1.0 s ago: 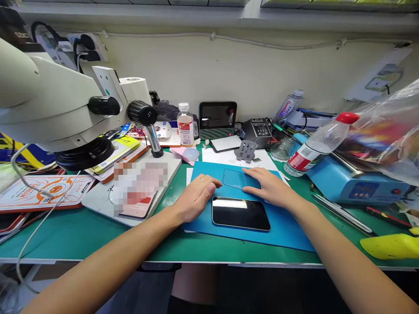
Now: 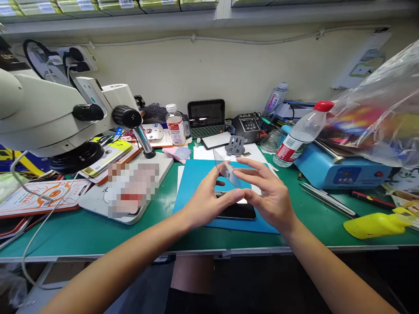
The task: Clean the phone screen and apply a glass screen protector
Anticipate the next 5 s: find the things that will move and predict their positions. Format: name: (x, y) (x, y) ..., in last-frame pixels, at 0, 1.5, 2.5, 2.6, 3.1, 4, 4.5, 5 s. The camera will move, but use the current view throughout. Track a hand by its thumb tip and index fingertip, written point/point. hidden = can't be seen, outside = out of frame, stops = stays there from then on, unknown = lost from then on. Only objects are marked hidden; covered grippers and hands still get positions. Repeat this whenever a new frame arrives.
clear glass screen protector: (228, 170) (234, 199) (227, 201) stops
left hand: (245, 190)/(235, 164) (212, 226)/(220, 182) (209, 217)/(210, 193) stops
right hand: (241, 190)/(234, 174) (252, 211)/(249, 181) (246, 218)/(241, 188) stops

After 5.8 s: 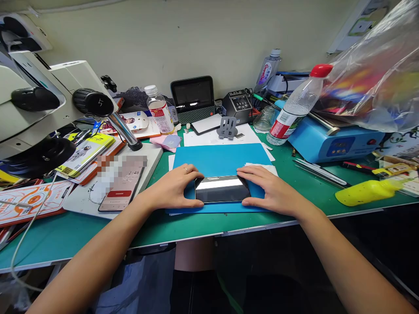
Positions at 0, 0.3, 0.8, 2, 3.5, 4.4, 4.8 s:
small white cleaning wipe: (263, 169) (263, 169) (263, 169) (253, 168) (199, 187) (212, 188) (221, 177)
right hand: (242, 202)/(234, 174) (242, 203)/(234, 172) (243, 201)/(237, 172) (260, 169)/(256, 166) (209, 197)/(198, 197) (213, 200)/(203, 201) (214, 190)/(217, 183)

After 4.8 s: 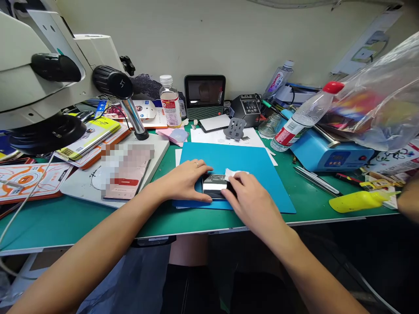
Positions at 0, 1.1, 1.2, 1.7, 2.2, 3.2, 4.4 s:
small white cleaning wipe: (232, 175) (233, 176) (231, 173) (229, 173) (231, 177) (224, 188) (226, 189)
left hand: (212, 201)/(215, 171) (213, 203)/(217, 156) (214, 203)/(217, 155) (213, 203)/(217, 157) (212, 203)/(217, 161) (207, 171)/(212, 157) (209, 173)/(214, 161)
right hand: (224, 188)/(226, 182) (226, 196)/(228, 184) (224, 193)/(226, 184) (223, 194)/(223, 185) (225, 195)/(225, 188) (212, 222)/(214, 198) (212, 226)/(216, 199)

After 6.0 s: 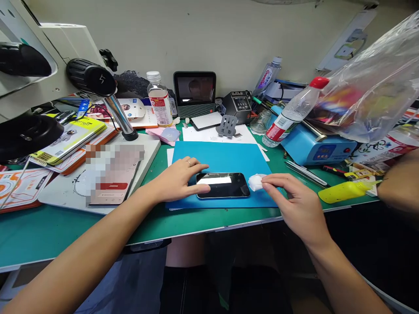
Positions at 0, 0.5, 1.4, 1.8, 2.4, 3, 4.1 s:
small white cleaning wipe: (257, 182) (236, 182) (241, 183) (238, 181) (233, 175) (220, 175) (218, 172)
left hand: (210, 187)/(209, 167) (210, 202)/(210, 171) stops
right hand: (265, 184)/(261, 185) (243, 189)/(236, 185) (243, 189)/(237, 190) (239, 187)/(234, 188) (235, 181)/(231, 184) (223, 186)/(221, 185) (216, 184)/(213, 180)

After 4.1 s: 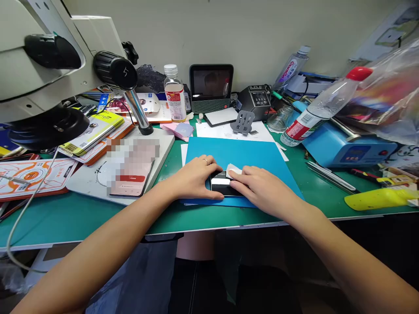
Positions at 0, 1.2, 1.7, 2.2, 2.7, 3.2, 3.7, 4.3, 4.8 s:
small white cleaning wipe: (234, 171) (243, 173) (239, 171) (240, 171) (242, 173) (244, 173) (239, 173) (214, 189) (222, 188)
left hand: (224, 199)/(223, 173) (225, 198)/(225, 174) (222, 197)/(222, 172) (223, 198)/(223, 173) (225, 199)/(225, 173) (226, 200)/(227, 172) (225, 172)/(220, 158) (214, 155)/(216, 158) (216, 154)/(217, 160)
right hand: (232, 183)/(228, 179) (244, 178)/(246, 191) (241, 175)/(237, 179) (241, 178)/(238, 182) (242, 180)/(241, 187) (244, 179)/(247, 188) (237, 177)/(238, 186) (213, 204)/(209, 198) (202, 227)/(211, 186)

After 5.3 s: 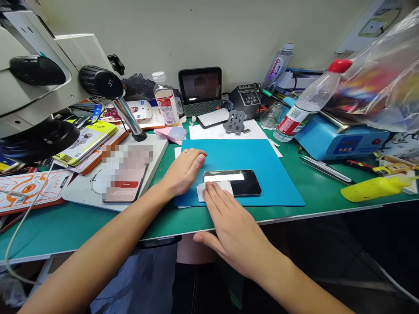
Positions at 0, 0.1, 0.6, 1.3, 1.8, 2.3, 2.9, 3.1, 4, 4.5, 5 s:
small white cleaning wipe: (214, 189) (221, 191) (251, 189) (244, 175) (224, 174) (234, 186) (212, 174) (216, 187) (223, 172) (221, 189) (238, 172)
left hand: (204, 154)/(208, 159) (204, 154)/(208, 159) (208, 161)/(213, 165) (212, 165)/(216, 165) (204, 163)/(213, 161) (202, 160)/(209, 159) (199, 155)/(205, 157) (199, 155)/(205, 158) (201, 153)/(206, 158) stops
right hand: (194, 232)/(203, 189) (206, 234)/(211, 192) (238, 229)/(240, 188) (234, 202)/(234, 174) (203, 208)/(215, 172) (222, 224)/(223, 186) (187, 208)/(203, 172) (195, 233)/(205, 187) (194, 202)/(215, 169) (204, 236)/(210, 190) (216, 199)/(228, 169)

